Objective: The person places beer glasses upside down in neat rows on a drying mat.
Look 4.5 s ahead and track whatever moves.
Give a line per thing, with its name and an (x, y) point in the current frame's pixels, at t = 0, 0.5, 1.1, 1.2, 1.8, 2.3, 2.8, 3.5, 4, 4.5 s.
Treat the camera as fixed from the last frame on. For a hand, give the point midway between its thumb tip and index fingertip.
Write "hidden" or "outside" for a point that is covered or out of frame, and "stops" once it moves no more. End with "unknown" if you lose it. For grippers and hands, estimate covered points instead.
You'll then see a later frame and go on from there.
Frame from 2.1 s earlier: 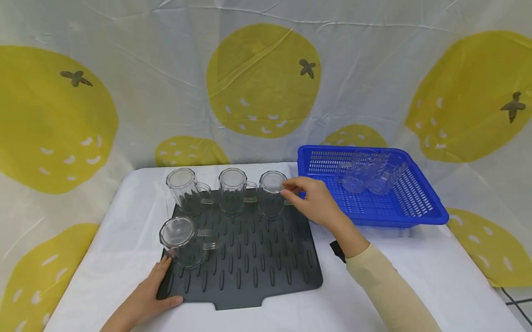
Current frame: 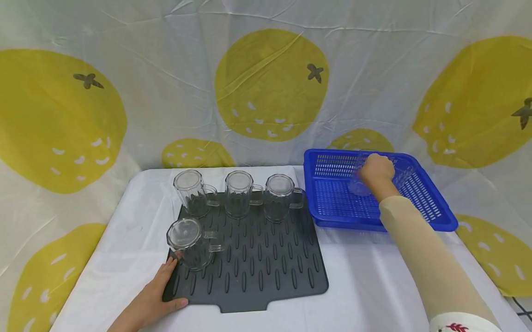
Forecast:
clear beer mug with handle: (362, 175) (362, 175) (350, 163) (349, 162) (331, 166) (308, 184) (284, 200) (266, 212) (261, 219) (257, 229)
right hand: (374, 171) (380, 165) (374, 155) (373, 154) (361, 162) (339, 182) (313, 199) (297, 211) (293, 218) (291, 228)

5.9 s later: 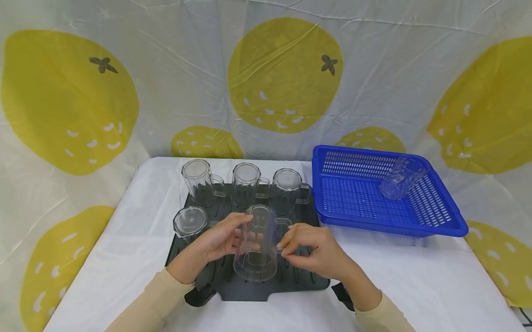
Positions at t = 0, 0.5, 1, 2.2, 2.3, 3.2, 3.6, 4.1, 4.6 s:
clear beer mug with handle: (257, 243) (256, 238) (258, 236) (255, 227) (254, 227) (248, 229) stops
left hand: (255, 218) (249, 213) (252, 216) (252, 231) (251, 230) (247, 223) (247, 222) (241, 226) (206, 265)
right hand: (290, 258) (289, 259) (291, 224) (283, 226) (282, 227) (276, 226) (275, 224) (276, 225) (290, 219)

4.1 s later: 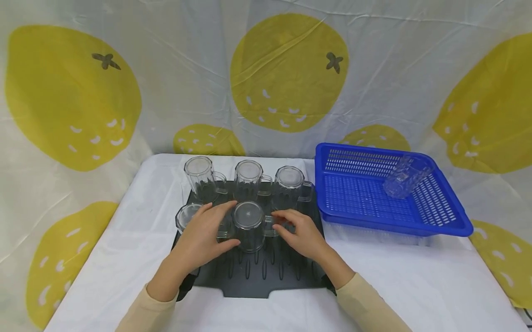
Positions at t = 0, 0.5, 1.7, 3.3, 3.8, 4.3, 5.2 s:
clear beer mug with handle: (406, 177) (406, 177) (406, 177) (404, 177) (404, 173) (405, 169) (399, 156)
left hand: (243, 223) (208, 262) (195, 260) (194, 262) unknown
right hand: (278, 223) (292, 217) (418, 145) (413, 182) unknown

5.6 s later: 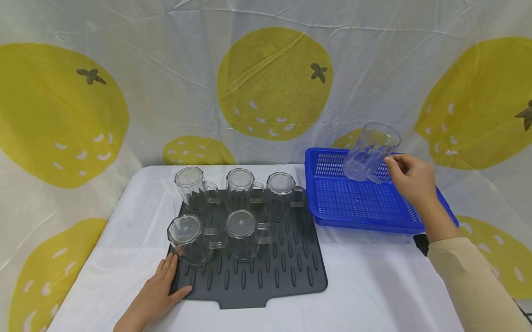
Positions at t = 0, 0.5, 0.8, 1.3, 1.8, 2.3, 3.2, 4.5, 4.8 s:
clear beer mug with handle: (371, 153) (360, 154) (354, 159) (342, 167) (331, 179) (321, 187) (311, 198) (301, 206) (301, 208)
right hand: (394, 161) (385, 161) (380, 165) (369, 175) (359, 186) (350, 195) (340, 204) (330, 211) (330, 213)

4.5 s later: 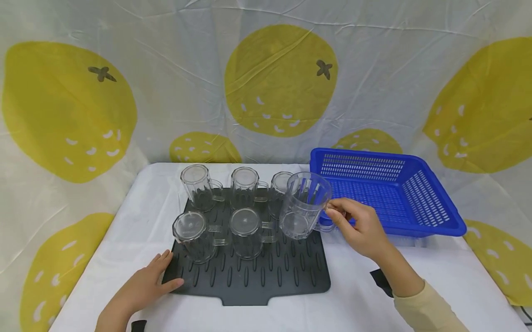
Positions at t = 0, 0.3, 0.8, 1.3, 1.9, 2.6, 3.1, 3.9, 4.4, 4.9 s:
clear beer mug with handle: (304, 206) (305, 208) (306, 210) (301, 217) (303, 223) (299, 229) (294, 232) (294, 242) (300, 239) (298, 236)
left hand: (184, 271) (195, 274) (282, 235) (292, 235) (296, 222) (296, 207) (293, 208) (299, 215) (306, 231) (305, 233)
right hand: (333, 212) (333, 213) (336, 217) (331, 226) (334, 236) (331, 246) (325, 253) (330, 233) (318, 230) (312, 232)

